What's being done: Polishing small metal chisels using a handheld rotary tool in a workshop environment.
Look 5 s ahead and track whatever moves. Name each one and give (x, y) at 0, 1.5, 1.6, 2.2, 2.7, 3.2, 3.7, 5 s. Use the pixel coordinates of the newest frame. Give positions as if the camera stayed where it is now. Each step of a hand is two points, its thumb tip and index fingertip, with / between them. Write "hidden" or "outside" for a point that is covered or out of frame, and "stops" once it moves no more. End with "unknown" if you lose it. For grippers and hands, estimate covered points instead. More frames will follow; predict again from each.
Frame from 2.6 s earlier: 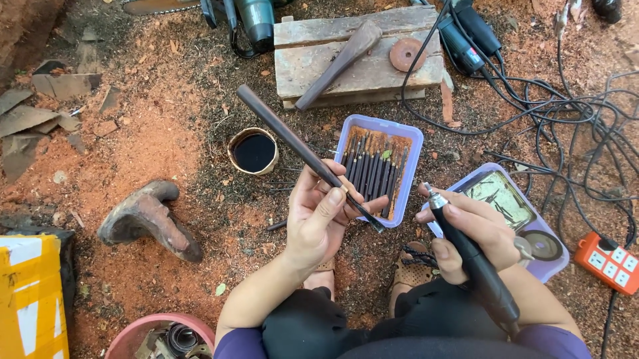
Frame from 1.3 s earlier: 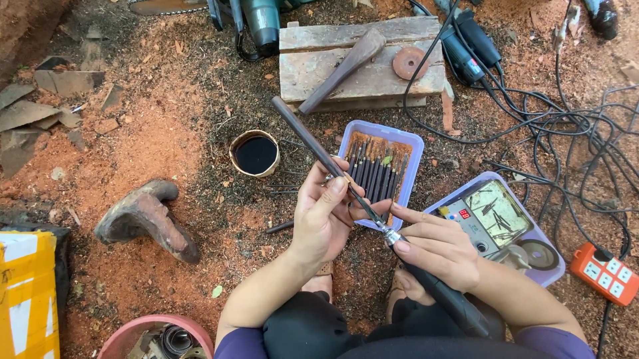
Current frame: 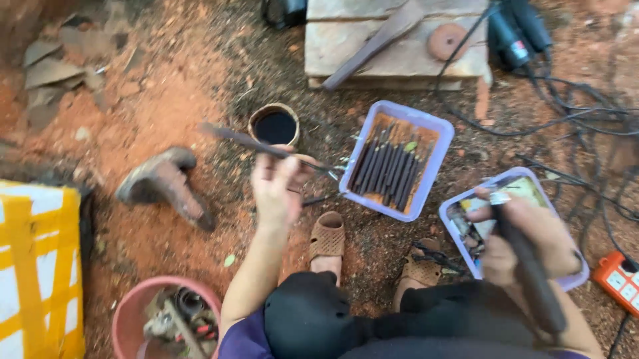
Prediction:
black handheld rotary tool: (526, 261) (550, 226) (553, 228) (569, 232) (561, 221) (533, 229) (515, 284) (459, 301)
wooden-handled chisel: (270, 151) (300, 178) stops
thin all-metal chisel: hidden hidden hidden (273, 126) (265, 120) (241, 109) (325, 139) (352, 148)
left hand: (294, 163)/(288, 149) (323, 153)/(327, 144) (326, 152)/(331, 147) (281, 121)/(286, 115) (270, 124)/(270, 118) (245, 110)/(239, 105) (319, 139)/(329, 128) (358, 167)/(363, 140)
right hand: (510, 204)/(478, 200) (524, 203)/(548, 172) (528, 205)/(550, 175) (544, 204)/(564, 174) (536, 200)/(553, 166) (507, 208)/(518, 169) (467, 244)/(478, 216) (422, 276)/(430, 260)

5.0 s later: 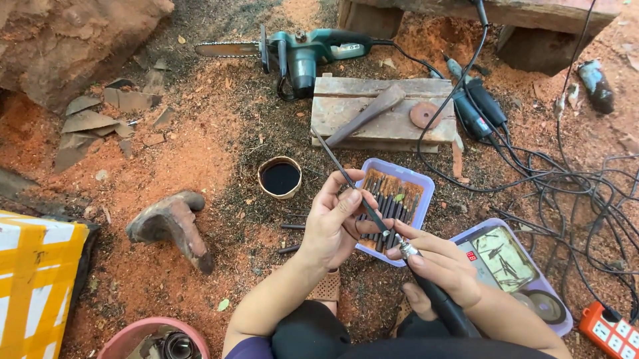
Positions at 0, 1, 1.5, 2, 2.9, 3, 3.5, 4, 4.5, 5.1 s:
right hand: (408, 281)/(411, 259) (400, 281)/(399, 261) stops

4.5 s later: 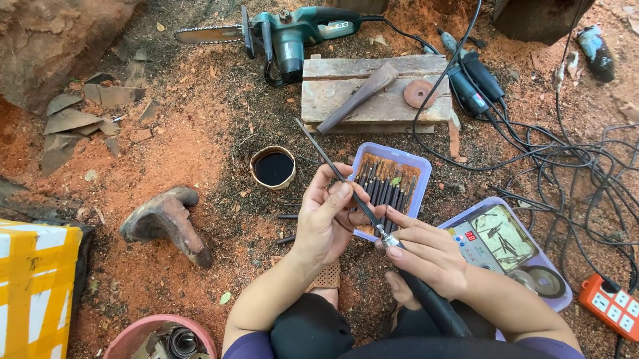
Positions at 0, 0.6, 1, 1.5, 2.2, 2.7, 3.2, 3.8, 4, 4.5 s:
right hand: (392, 269)/(389, 251) (392, 272)/(388, 253) (394, 270)/(391, 251) (392, 270)/(387, 253) (392, 271)/(387, 254) (391, 270)/(387, 252) (390, 268)/(386, 252) (399, 270)/(398, 250) (401, 274)/(402, 255) (391, 277)/(388, 258)

